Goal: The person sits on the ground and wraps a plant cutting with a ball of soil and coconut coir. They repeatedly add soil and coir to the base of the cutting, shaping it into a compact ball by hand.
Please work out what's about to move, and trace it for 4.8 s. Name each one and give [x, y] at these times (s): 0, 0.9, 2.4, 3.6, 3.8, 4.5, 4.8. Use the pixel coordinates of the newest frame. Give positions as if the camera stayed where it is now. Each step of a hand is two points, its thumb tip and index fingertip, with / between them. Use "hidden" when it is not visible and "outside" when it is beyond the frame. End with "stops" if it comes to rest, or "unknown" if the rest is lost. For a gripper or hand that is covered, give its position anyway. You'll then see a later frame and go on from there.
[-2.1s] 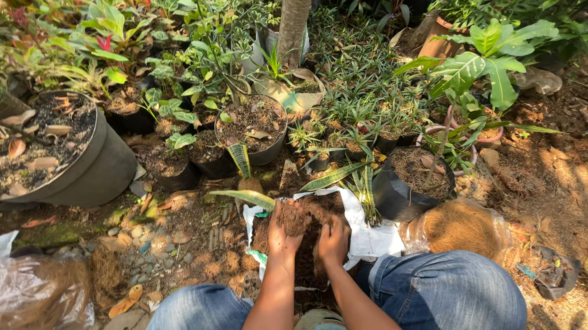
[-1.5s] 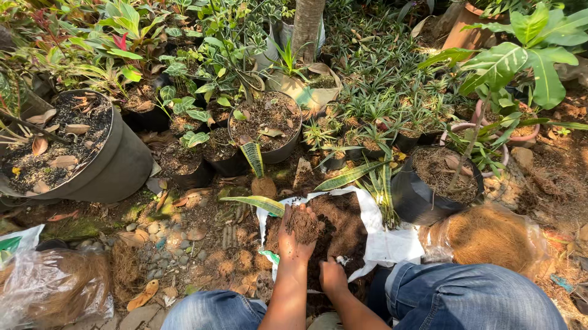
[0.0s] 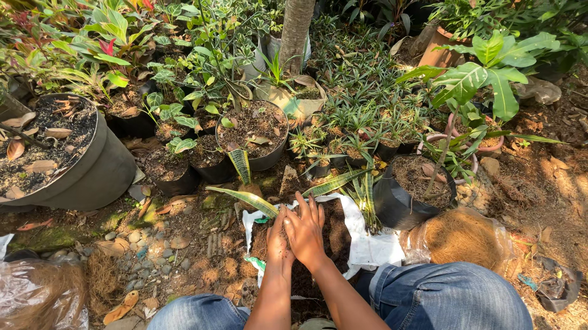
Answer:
snake plant cutting with soil ball: [283, 218] [300, 215] [289, 207] [290, 215] [287, 217] [291, 217] [296, 217]
left hand: [281, 212]/[291, 211] [279, 204]/[298, 195] [285, 204]/[302, 205] [280, 205]/[287, 205] stops
right hand: [286, 218]/[283, 205] [319, 205]/[300, 203] [296, 214]/[292, 195] [341, 232]/[348, 229] [340, 224]/[350, 218] [316, 232]/[332, 213] [316, 232]/[332, 215]

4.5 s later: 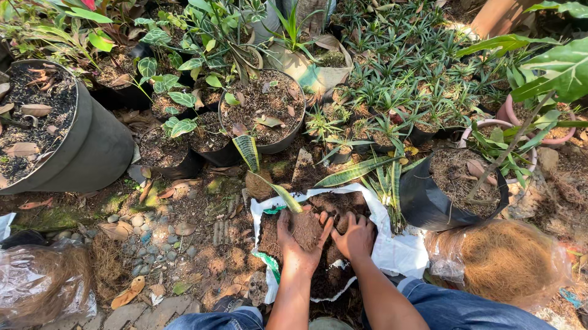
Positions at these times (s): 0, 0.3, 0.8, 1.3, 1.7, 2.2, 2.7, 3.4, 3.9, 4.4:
snake plant cutting with soil ball: [304, 225] [310, 223] [300, 221] [297, 220] [301, 226] [301, 234] [308, 238] [312, 241] stops
left hand: [283, 211]/[306, 209] [289, 212]/[303, 207] [285, 210]/[298, 205] [281, 208]/[290, 212] [277, 210]/[296, 212] [280, 220]/[296, 211] [281, 220]/[300, 212] [290, 219]/[313, 216] [290, 220]/[309, 213] [289, 219]/[312, 211]
right hand: [331, 232]/[351, 211] [332, 233]/[351, 213] [327, 254]/[334, 232] [323, 241]/[328, 230] [349, 206]/[345, 198] [310, 248]/[315, 219] [337, 255]/[327, 219] [333, 249]/[330, 225] [324, 252]/[318, 230] [341, 253]/[331, 218]

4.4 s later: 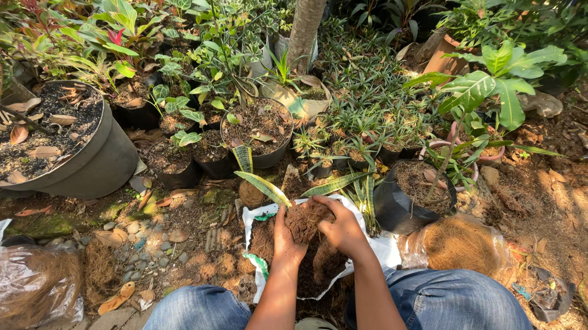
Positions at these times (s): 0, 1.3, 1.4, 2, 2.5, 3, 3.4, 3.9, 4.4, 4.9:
left hand: [281, 204]/[300, 201] [277, 203]/[293, 200] [277, 205]/[293, 200] [283, 206]/[292, 209] [279, 208]/[295, 207] [286, 209]/[300, 202] [286, 211]/[301, 203] [302, 208]/[311, 207] [289, 213]/[304, 209] [299, 203]/[315, 211]
right hand: [323, 222]/[315, 196] [313, 220]/[306, 204] [310, 219]/[307, 201] [295, 226]/[297, 216] [303, 217]/[314, 196] [304, 221]/[302, 202] [299, 224]/[301, 203] [307, 222]/[307, 212] [321, 209]/[315, 202] [329, 209]/[317, 209]

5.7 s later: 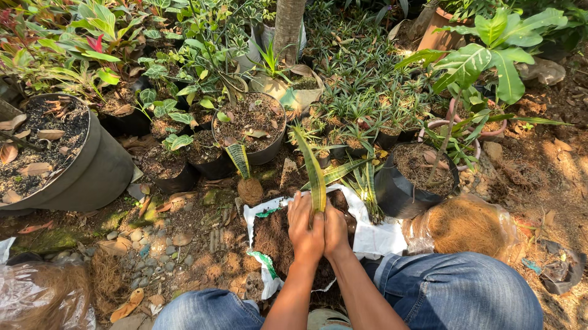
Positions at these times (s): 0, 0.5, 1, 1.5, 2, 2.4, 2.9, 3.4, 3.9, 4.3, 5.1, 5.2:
snake plant cutting with soil ball: [318, 213] [307, 215] [302, 208] [308, 211] [311, 218] [295, 215] [300, 217] [304, 213] [314, 212] [309, 224] [295, 218] [296, 220]
left hand: [318, 211]/[313, 196] [297, 202]/[311, 199] [298, 204]/[306, 200] [288, 205]/[302, 200] [319, 214]/[318, 202] [283, 200]/[295, 193] [282, 203]/[297, 205] [307, 203]/[311, 204] [316, 207]/[309, 202] [321, 217]/[307, 198] [299, 205]/[305, 207] [297, 204]/[305, 205]
right hand: [325, 207]/[312, 203] [316, 211]/[315, 196] [300, 223]/[305, 201] [319, 204]/[324, 191] [321, 210]/[310, 217] [299, 217]/[305, 194] [311, 207]/[308, 186] [320, 203]/[310, 202] [336, 200]/[319, 194] [324, 204]/[311, 213] [307, 213]/[304, 204] [308, 212]/[305, 203]

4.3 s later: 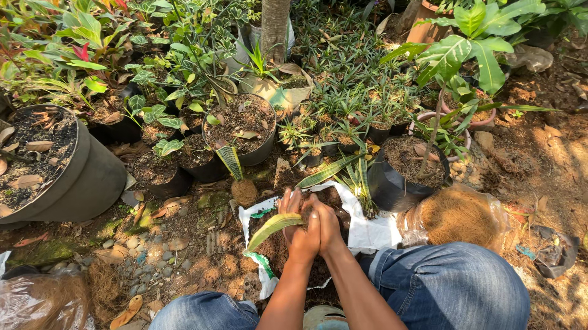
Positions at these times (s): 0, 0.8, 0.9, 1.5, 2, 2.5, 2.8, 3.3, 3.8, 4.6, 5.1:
snake plant cutting with soil ball: [302, 221] [289, 215] [290, 217] [299, 220] [307, 218] [308, 220] [310, 217] [294, 222] [303, 228] [308, 228] [297, 222]
left hand: [314, 213]/[300, 194] [292, 202]/[299, 204] [291, 201]/[298, 202] [294, 205]/[299, 203] [300, 204]/[305, 205] [316, 211]/[312, 200] [304, 204]/[288, 200] [293, 201]/[300, 203] [296, 207]/[301, 206] [318, 218]/[306, 204] [286, 207]/[294, 208]
right hand: [317, 200]/[304, 209] [300, 210]/[297, 201] [301, 209]/[298, 200] [307, 201]/[300, 205] [324, 198]/[306, 203] [316, 205]/[305, 206] [323, 201]/[308, 204] [300, 215]/[298, 206] [320, 203]/[305, 206] [331, 207]/[318, 208] [308, 211]/[306, 205]

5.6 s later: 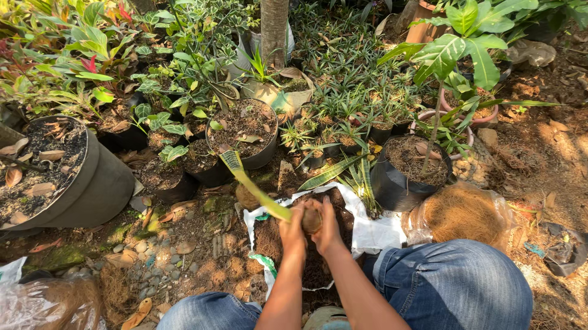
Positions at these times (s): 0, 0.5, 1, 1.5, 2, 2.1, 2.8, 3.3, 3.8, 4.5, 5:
snake plant cutting with soil ball: [309, 219] [310, 218] [286, 223] [288, 221] [277, 222] [275, 219] [270, 217] [272, 216] stops
left hand: [301, 206]/[306, 204] [299, 206]/[298, 204] [269, 207]/[281, 211] [265, 213]/[286, 209] [261, 210]/[274, 202] [260, 215]/[272, 207] [259, 213]/[273, 204] [261, 211]/[275, 203] [261, 209]/[276, 201] [267, 210]/[283, 199] [261, 210]/[273, 203]
right hand: [324, 201]/[312, 203] [329, 202]/[314, 207] [302, 273]/[307, 249] [302, 251]/[305, 245] [289, 219]/[283, 209] [289, 219]/[282, 210] [285, 219]/[279, 209] [284, 219]/[281, 212] [285, 220]/[281, 217] [284, 222]/[287, 215] [289, 215]/[284, 202]

